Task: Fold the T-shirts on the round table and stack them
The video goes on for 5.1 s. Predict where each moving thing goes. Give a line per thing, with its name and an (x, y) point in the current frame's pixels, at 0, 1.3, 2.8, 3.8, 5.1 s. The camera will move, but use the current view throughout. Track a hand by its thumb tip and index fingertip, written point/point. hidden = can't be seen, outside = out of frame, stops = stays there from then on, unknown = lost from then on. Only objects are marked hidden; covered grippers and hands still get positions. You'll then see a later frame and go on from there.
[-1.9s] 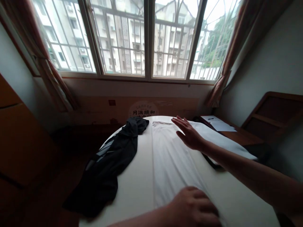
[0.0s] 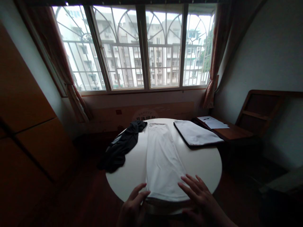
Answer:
white T-shirt: (162, 160) (163, 168) (166, 178) (163, 164) (163, 162)
right hand: (185, 212)/(178, 185) (200, 202)/(187, 193) (202, 187)/(192, 185) (170, 137)/(171, 140) (160, 152)/(157, 146)

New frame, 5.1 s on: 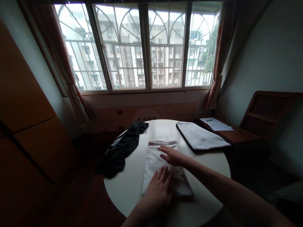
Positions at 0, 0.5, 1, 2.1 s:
white T-shirt: (166, 169) (166, 169) (163, 167) (164, 189)
left hand: (173, 193)/(172, 174) (169, 202)/(171, 180) (142, 193)/(151, 189) (133, 220)/(147, 205)
right hand: (162, 157)/(159, 149) (159, 148)/(157, 142) (180, 206)/(168, 184) (195, 222)/(182, 201)

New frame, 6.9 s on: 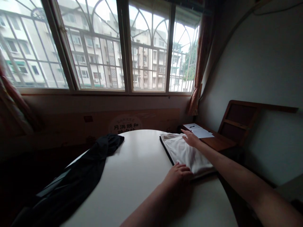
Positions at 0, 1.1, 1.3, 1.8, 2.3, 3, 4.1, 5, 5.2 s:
left hand: (190, 183)/(194, 178) (191, 182)/(193, 173) (192, 181)/(195, 176) (193, 194)/(196, 176) (194, 192)/(197, 176) (188, 173)/(187, 168) (160, 154)/(164, 164) (141, 186)/(143, 189) (140, 181)/(139, 191)
right hand: (181, 138)/(179, 131) (166, 140)/(165, 135) (169, 151)/(167, 144) (161, 144)/(160, 140) (177, 145)/(178, 139) (184, 160)/(181, 150) (203, 181)/(199, 165) (158, 168)/(159, 167) (160, 165)/(162, 173)

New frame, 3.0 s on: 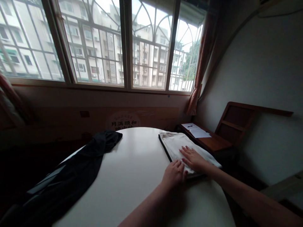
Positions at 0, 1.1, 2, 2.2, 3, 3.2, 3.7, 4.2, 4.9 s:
left hand: (187, 172)/(186, 167) (159, 153)/(164, 163) (139, 184)/(141, 187) (138, 179)/(137, 189) (133, 176)/(130, 196) (134, 176)/(130, 194) (136, 181)/(124, 190) (142, 185)/(130, 196) (144, 194)/(154, 173)
right hand: (183, 159)/(180, 149) (204, 180)/(200, 165) (157, 166)/(158, 166) (159, 164)/(161, 171) (159, 164)/(160, 176) (158, 166)/(159, 175) (161, 163)/(157, 172) (163, 162)/(159, 170) (162, 165)/(156, 168)

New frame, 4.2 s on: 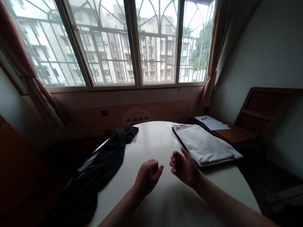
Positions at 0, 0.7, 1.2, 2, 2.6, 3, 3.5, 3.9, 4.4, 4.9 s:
black T-shirt with gray Nike logo: (98, 168) (98, 168) (98, 168) (98, 168) (98, 168) (98, 168) (98, 168) (91, 179) (121, 179) (141, 181)
left hand: (162, 167)/(153, 174) (164, 174)/(171, 157) (171, 195)/(183, 195) (177, 204)/(190, 202) (179, 209)/(194, 205) (181, 206)/(194, 201) (158, 166)/(164, 162) (119, 163)/(116, 161) (169, 192)/(174, 187) (140, 169)/(138, 169)
right hand: (180, 148)/(176, 155) (179, 150)/(173, 153) (170, 170)/(163, 160) (178, 156)/(175, 175) (173, 162)/(176, 177) (172, 161)/(173, 175) (177, 152)/(169, 160) (176, 152)/(170, 159) (169, 156)/(168, 157) (170, 160)/(170, 157)

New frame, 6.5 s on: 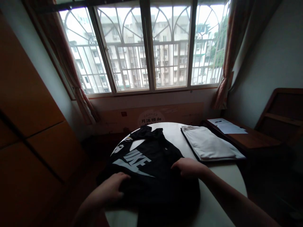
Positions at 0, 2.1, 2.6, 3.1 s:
black T-shirt with gray Nike logo: (151, 169) (167, 186) (168, 178) (164, 165)
right hand: (183, 174)/(171, 170) outside (192, 138)/(189, 137) (174, 134)/(171, 129)

